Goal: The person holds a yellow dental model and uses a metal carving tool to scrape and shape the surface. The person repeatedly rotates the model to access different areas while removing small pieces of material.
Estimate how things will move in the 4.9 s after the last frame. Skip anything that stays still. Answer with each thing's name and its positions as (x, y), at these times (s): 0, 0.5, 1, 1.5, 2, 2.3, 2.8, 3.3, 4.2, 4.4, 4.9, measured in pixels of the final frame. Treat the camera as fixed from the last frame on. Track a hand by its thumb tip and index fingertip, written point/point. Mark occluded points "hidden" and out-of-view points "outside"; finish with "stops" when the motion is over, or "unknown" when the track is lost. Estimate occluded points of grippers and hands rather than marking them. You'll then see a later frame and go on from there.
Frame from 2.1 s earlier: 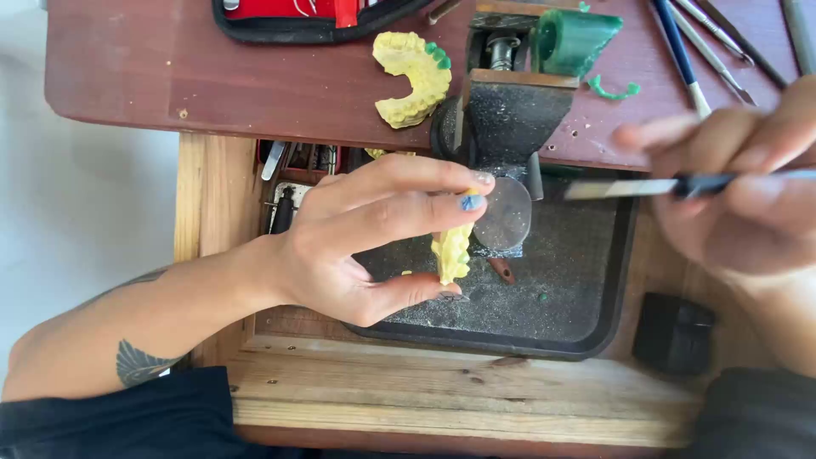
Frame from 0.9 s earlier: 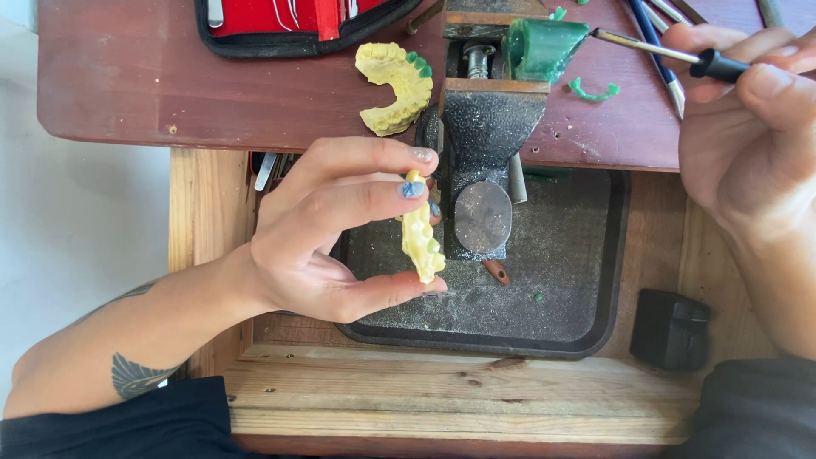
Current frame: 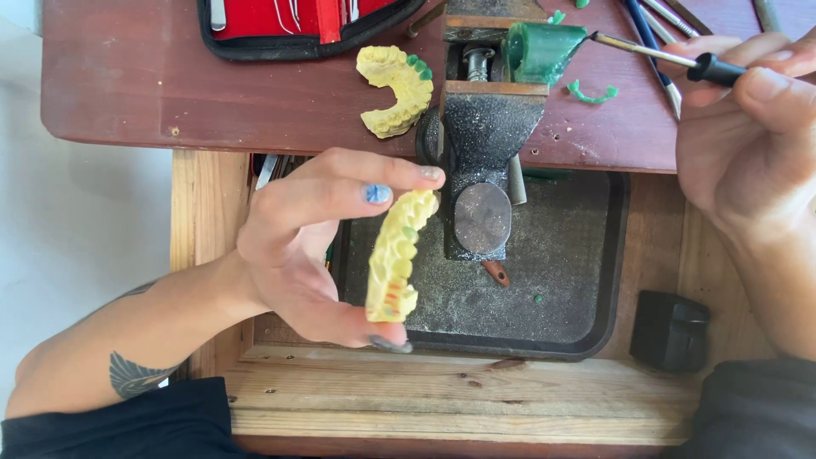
yellow dental arch model with red marks: (393, 252) (361, 232) (379, 224) (391, 260) stops
black-handled metal carving tool: (724, 71) (723, 71) (657, 236) (623, 227) (611, 222) (610, 221) (611, 221) (611, 218) (611, 213) stops
left hand: (401, 337)/(372, 200) (358, 292)/(375, 168) (352, 258)/(404, 185) (380, 336)/(404, 219) (376, 302)/(412, 227) (378, 307)/(412, 237) (377, 312)/(409, 240) (376, 311)/(410, 241) (371, 305)/(410, 241) (368, 302)/(410, 241) (367, 299)/(411, 243)
right hand: (753, 81)/(769, 72) (752, 80)/(767, 70) (684, 248)/(692, 218) (630, 227)/(645, 206) (620, 224)/(632, 207) (614, 223)/(630, 205) (617, 223)/(630, 206) (614, 220)/(629, 204) (609, 211)/(625, 198) (612, 208)/(623, 193) (609, 208)/(620, 192)

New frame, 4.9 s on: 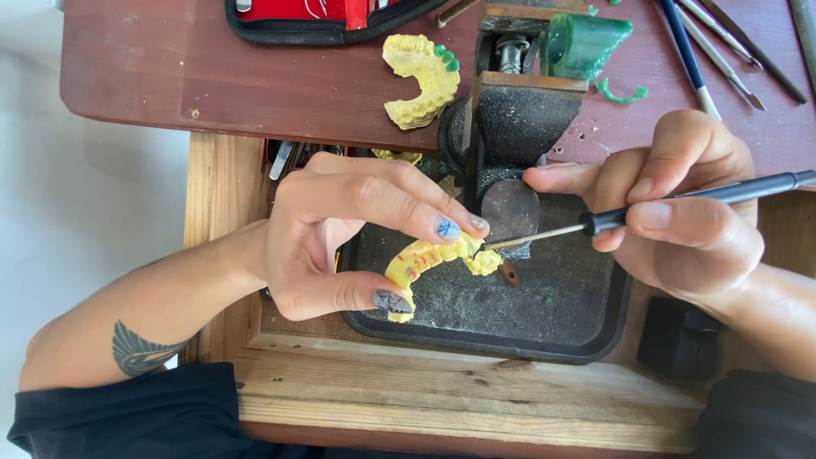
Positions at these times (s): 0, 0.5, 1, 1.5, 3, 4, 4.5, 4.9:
yellow dental arch model with red marks: (422, 256) (420, 254) (389, 213) (484, 241) (476, 225) (463, 240) stops
black-handled metal carving tool: (641, 214) (641, 210) (803, 100) (776, 74) (780, 73) (650, 241) (643, 240) (641, 238)
left hand: (395, 294)/(441, 239) (399, 284)/(441, 234) (385, 286)/(351, 183) (465, 269)/(467, 271) (472, 261)/(474, 250) (447, 276)/(451, 290) (443, 271)/(450, 291) (442, 266)/(448, 290)
right hand: (642, 212)/(656, 197) (640, 209)/(651, 195) outside (812, 83)/outside (813, 81)/outside (643, 239)/(666, 229) (635, 237)/(659, 229) (636, 237)/(659, 225)

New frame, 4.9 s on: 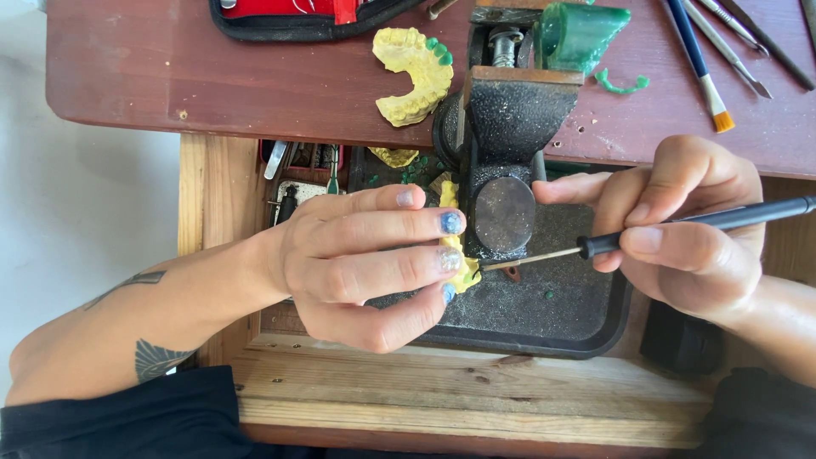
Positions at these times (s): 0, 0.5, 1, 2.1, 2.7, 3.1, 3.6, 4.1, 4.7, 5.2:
yellow dental arch model with red marks: (454, 242) (453, 249) (453, 251) (441, 294) (460, 266) stops
black-handled metal carving tool: (639, 236) (636, 234) (635, 233) (668, 236) (647, 251) stops
left hand: (434, 269)/(440, 294) (431, 279)/(438, 304) (433, 279)/(439, 302) (422, 330)/(418, 322) (446, 259)/(440, 298) (433, 254)/(441, 296) (436, 256)/(439, 297) (447, 257)/(441, 297) stops
right hand: (634, 235)/(657, 223) (630, 231)/(651, 224) (627, 229)/(651, 220) (672, 232)/(682, 221) (648, 251)/(667, 234) (642, 251)/(660, 234) (648, 250)/(663, 235) (639, 263)/(666, 237) stops

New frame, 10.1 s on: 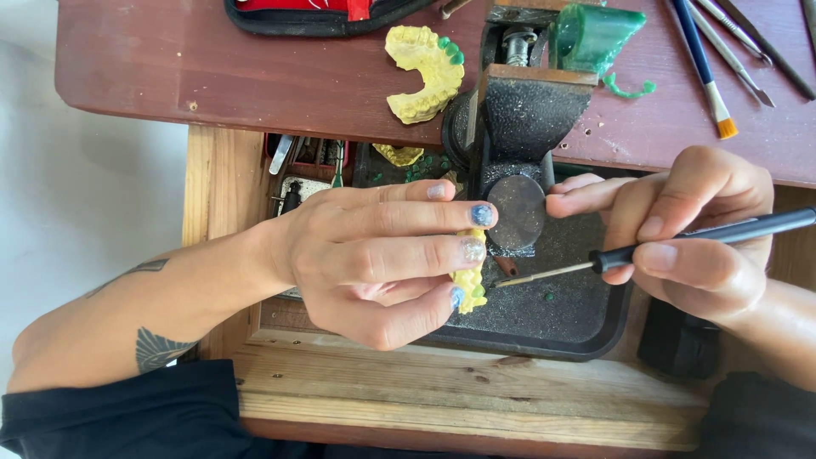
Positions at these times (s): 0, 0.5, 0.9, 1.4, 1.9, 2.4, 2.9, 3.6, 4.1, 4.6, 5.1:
yellow dental arch model with red marks: (469, 273) (470, 273) (469, 273) (469, 273) (469, 272) (468, 272) (443, 272) (387, 128) (389, 131) (408, 147) (415, 149)
black-handled metal carving tool: (650, 251) (646, 251) (646, 251) (647, 253) (648, 253) (650, 252) (714, 219) (787, 67) (783, 67) stops
left hand: (461, 258)/(449, 302) (460, 257)/(450, 304) (461, 252)/(449, 301) (463, 259)/(447, 302) (459, 256)/(448, 300) (461, 256)/(445, 299) (420, 343)/(427, 287) (276, 126)/(418, 78) (297, 145)/(417, 85) (337, 187)/(445, 90) (324, 259)/(434, 69)
right hand: (647, 253)/(662, 238) (642, 253)/(660, 235) (645, 254)/(659, 238) (644, 256)/(659, 240) (646, 255)/(660, 242) (646, 253)/(664, 240) (749, 225)/(766, 202) outside/(769, 104) (813, 81)/(813, 68) (815, 85)/(811, 71) (814, 81)/outside

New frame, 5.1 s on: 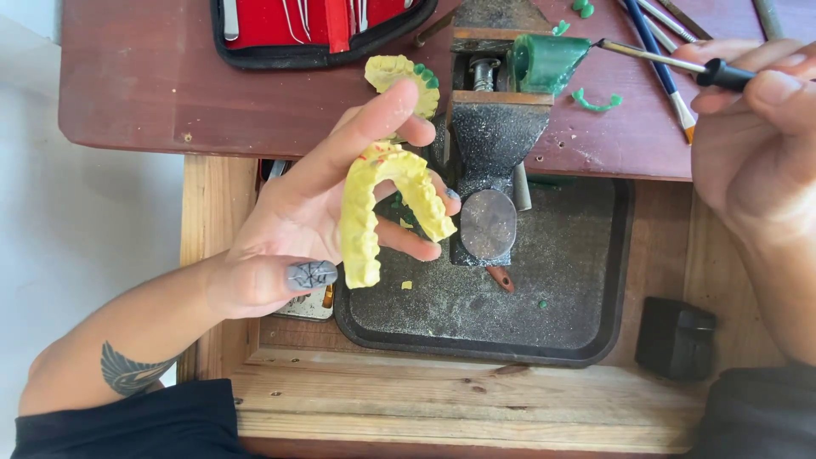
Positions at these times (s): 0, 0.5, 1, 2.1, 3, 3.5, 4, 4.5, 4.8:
yellow dental arch model with red marks: (383, 170) (379, 185) (402, 247) (405, 288) (404, 289) (396, 257) (402, 224) stops
black-handled metal carving tool: (733, 77) (734, 76) (652, 226) (609, 241) (611, 240) (610, 232) (605, 215) stops
left hand: (296, 270)/(402, 96) (393, 203)/(411, 138) (400, 239)/(392, 221) (414, 271)/(403, 272) (415, 269)/(400, 271) (401, 252)/(398, 241) (402, 239)/(407, 197) stops
right hand: (765, 87)/(774, 74) (765, 85)/(774, 70) (669, 256)/(681, 206) (615, 241)/(635, 226) (620, 242)/(636, 224) (617, 238)/(633, 217) (614, 223)/(626, 201) (604, 223)/(621, 203) (613, 220)/(621, 199)

